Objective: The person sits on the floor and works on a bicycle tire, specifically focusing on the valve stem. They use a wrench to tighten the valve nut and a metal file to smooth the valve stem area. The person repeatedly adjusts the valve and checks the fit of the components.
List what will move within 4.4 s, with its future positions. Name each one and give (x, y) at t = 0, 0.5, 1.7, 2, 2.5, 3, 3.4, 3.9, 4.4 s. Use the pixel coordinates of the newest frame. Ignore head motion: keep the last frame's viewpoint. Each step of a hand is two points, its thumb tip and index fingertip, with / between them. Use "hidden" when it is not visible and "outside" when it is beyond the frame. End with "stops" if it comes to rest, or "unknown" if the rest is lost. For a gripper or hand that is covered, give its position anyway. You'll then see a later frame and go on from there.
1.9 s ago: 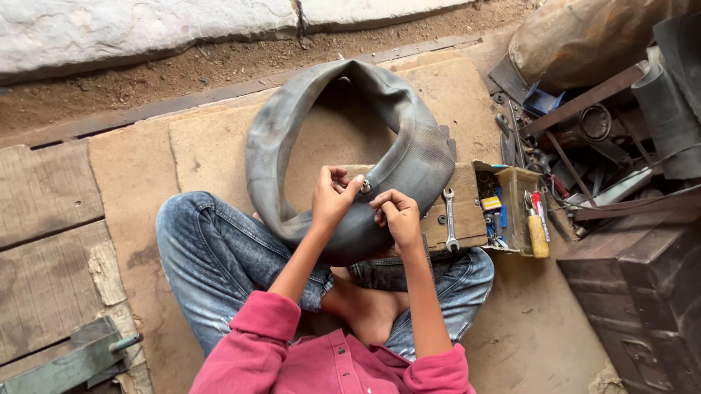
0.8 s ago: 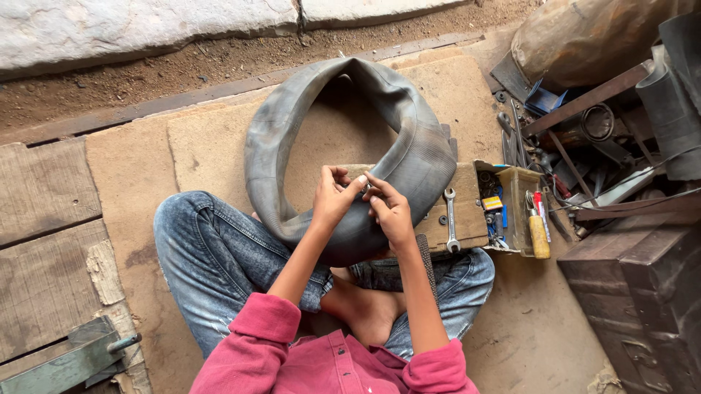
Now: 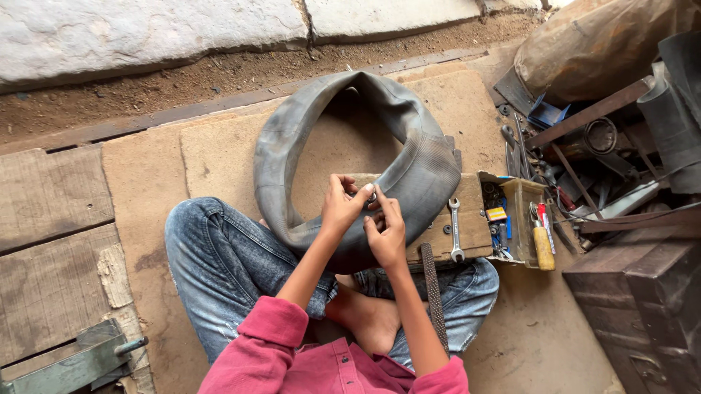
left hand: (370, 189)/(350, 183) (370, 190)/(348, 181) (372, 190)/(348, 183) (374, 190)/(349, 183) (374, 190)/(350, 182) (374, 190)/(350, 183) (350, 188)/(347, 185) stops
right hand: (367, 221)/(375, 189) (375, 214)/(376, 193) (370, 198)/(382, 201) (372, 193)/(380, 200) (371, 197)/(373, 186) (372, 196)/(375, 191) (369, 199)/(373, 191) (368, 196)/(378, 194) (367, 194)/(379, 192)

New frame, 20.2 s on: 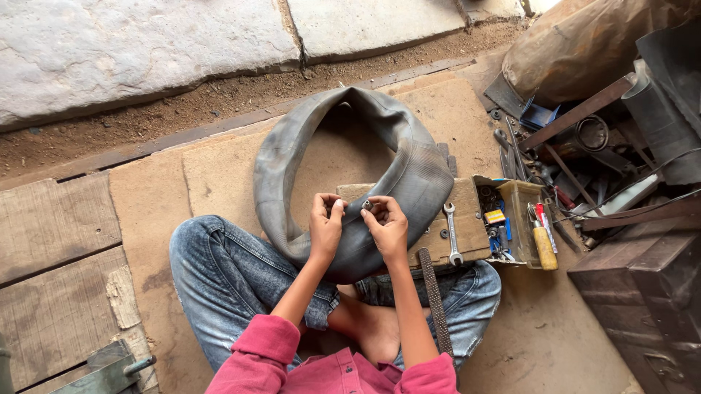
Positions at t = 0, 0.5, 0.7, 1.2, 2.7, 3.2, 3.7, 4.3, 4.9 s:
silver open-end wrench: (452, 233) (452, 233) (452, 233) (452, 233) (454, 234) (458, 231) (397, 212) (393, 205) (390, 216)
left hand: (340, 200)/(339, 200) (340, 201)/(339, 201) (340, 201)/(339, 201) (339, 202)/(338, 201) (351, 217)/(348, 209) (352, 218)/(348, 209) (367, 219)/(363, 194) (365, 213)/(365, 196) (361, 211)/(364, 197)
right hand: (363, 212)/(368, 201) (362, 208)/(368, 205) (362, 208)/(369, 204) (362, 209)/(364, 200) (452, 240)/(464, 235) (454, 230)/(463, 232) (404, 212)/(397, 206) (389, 211)/(392, 204) (385, 217)/(392, 212)

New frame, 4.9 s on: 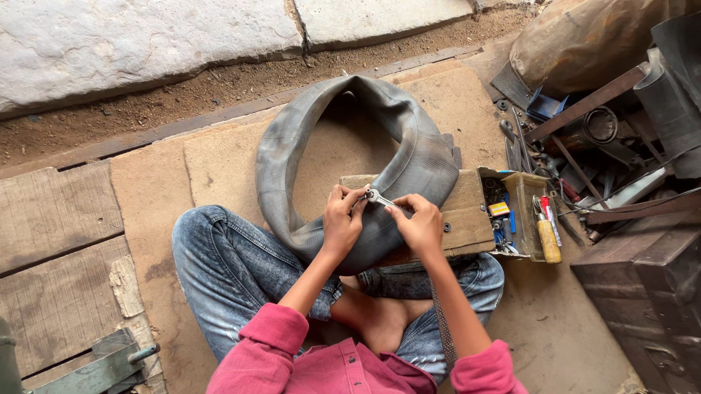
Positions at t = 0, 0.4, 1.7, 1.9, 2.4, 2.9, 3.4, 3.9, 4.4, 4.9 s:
silver open-end wrench: (394, 207) (388, 210) (375, 222) (373, 222) (387, 219) (391, 207) (392, 213) (401, 200) (395, 182) (394, 176)
left hand: (365, 201)/(368, 188) (368, 200)/(369, 188) (373, 197)/(370, 193) (372, 197)/(369, 194) (377, 195)/(376, 186) (364, 196)/(367, 189) (367, 205)/(366, 193) (364, 199)/(363, 187) (368, 192)/(366, 187) (369, 194)/(372, 188)
right hand: (389, 208)/(396, 203) (387, 212)/(390, 216) (375, 228)/(368, 232) (371, 227)/(364, 234) (389, 222)/(387, 223) (388, 210)/(389, 196) (381, 208)/(386, 196) (394, 202)/(393, 192) (382, 198)/(386, 186) (385, 195)/(384, 184)

